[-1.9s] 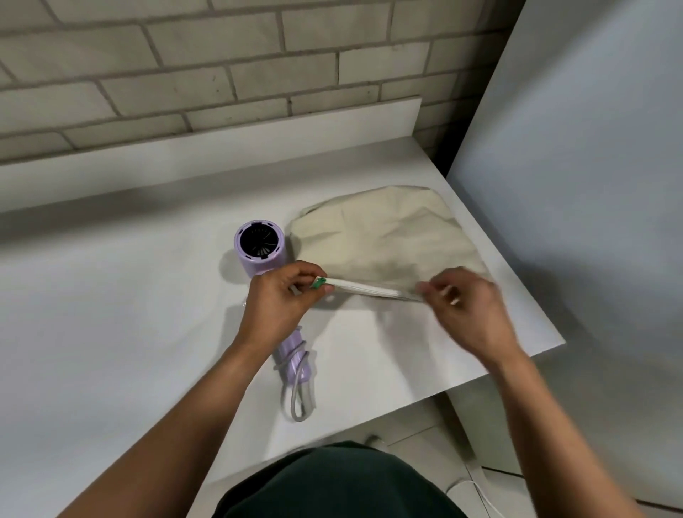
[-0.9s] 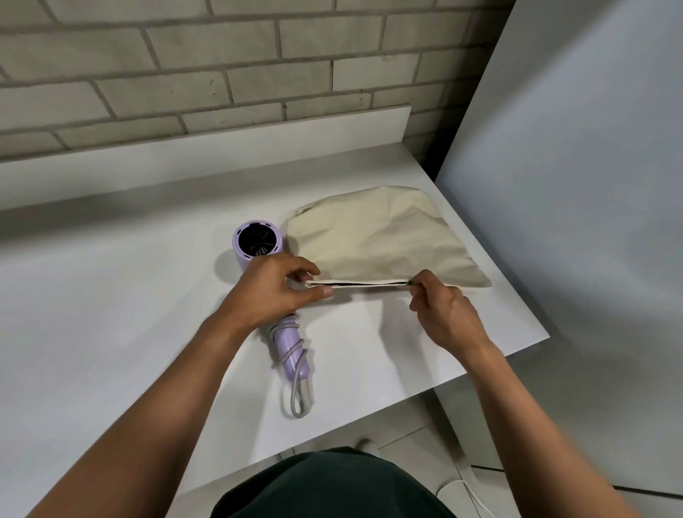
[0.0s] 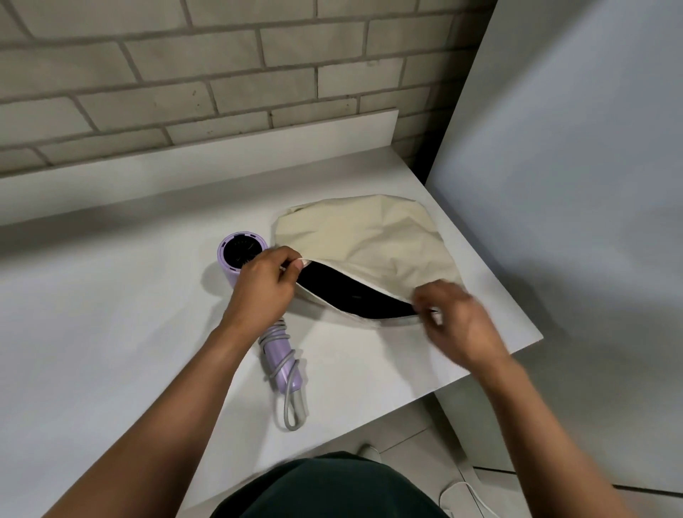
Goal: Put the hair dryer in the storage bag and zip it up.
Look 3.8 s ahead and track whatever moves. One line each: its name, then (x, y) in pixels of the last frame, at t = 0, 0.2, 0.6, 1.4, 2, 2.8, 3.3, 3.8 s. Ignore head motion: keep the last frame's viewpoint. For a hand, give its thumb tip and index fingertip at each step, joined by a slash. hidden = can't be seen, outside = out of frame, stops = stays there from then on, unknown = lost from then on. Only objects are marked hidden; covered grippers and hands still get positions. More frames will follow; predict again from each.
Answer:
purple hair dryer with wrapped cord: (271, 327) (271, 327) (271, 327) (271, 327) (271, 327) (275, 319) (353, 338) (371, 329)
left hand: (296, 261)/(301, 265) (301, 265)/(305, 272) (290, 259)/(300, 245) (311, 244)/(311, 243) (308, 244)/(310, 244) (302, 228)/(304, 229) (296, 227)/(304, 223) (292, 250)/(296, 243)
right hand: (426, 307)/(419, 303) (409, 302)/(391, 287) (435, 278)/(416, 263) (438, 258)/(425, 252) (325, 329)/(313, 320) (257, 322)/(264, 304) (337, 338)/(335, 341) (351, 315)/(332, 326)

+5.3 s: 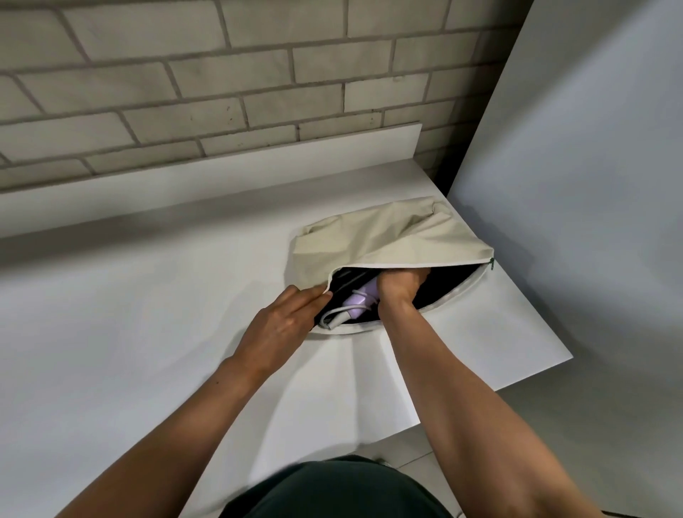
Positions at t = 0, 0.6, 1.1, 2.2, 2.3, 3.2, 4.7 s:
beige zippered storage bag: (386, 254) (377, 259) (374, 254) (381, 260) (382, 262) (360, 258) (351, 268)
purple hair dryer with wrapped cord: (366, 295) (384, 278) (372, 271) (325, 288) (326, 293) hidden hidden
left hand: (302, 318)/(325, 293) (301, 328)/(332, 302) (281, 314)/(308, 281) (293, 311)/(321, 281) (285, 313)/(316, 282) (269, 321)/(298, 299) (447, 345)/(426, 331)
right hand: (402, 255)/(401, 255) (367, 327)/(358, 296) (360, 305)/(349, 277) (347, 272)/(342, 265) (349, 296)/(341, 282) (340, 310)/(338, 303) (442, 340)/(438, 329)

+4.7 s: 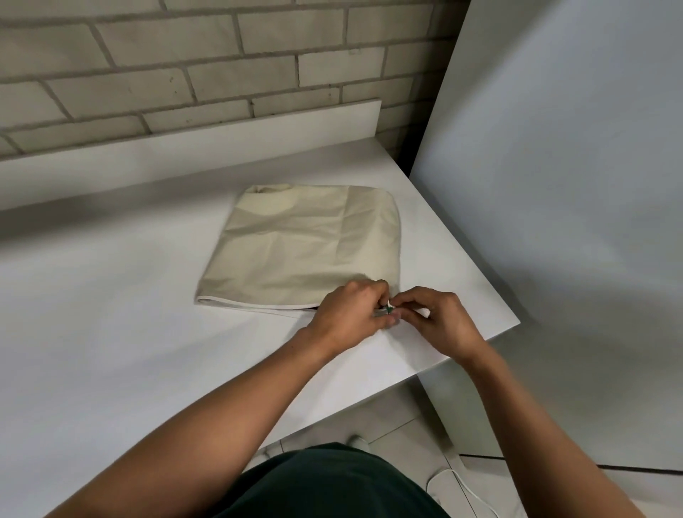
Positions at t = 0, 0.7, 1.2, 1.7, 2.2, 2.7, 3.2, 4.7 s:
beige zippered storage bag: (306, 246) (308, 245) (308, 250) (302, 246) (300, 251) (307, 255) (312, 252) (307, 168)
left hand: (400, 317)/(381, 304) (383, 302)/(378, 305) (318, 311)/(321, 314) (256, 312)/(256, 314) (225, 325)/(220, 300) (232, 285)/(223, 273) (254, 279)/(250, 263) (262, 190)/(256, 196)
right hand: (398, 313)/(394, 303) (401, 296)/(397, 292) (349, 327)/(347, 297) (330, 294)/(327, 298) (341, 299)/(346, 300) (387, 321)/(387, 311) (381, 289)/(390, 253) (355, 182)/(366, 152)

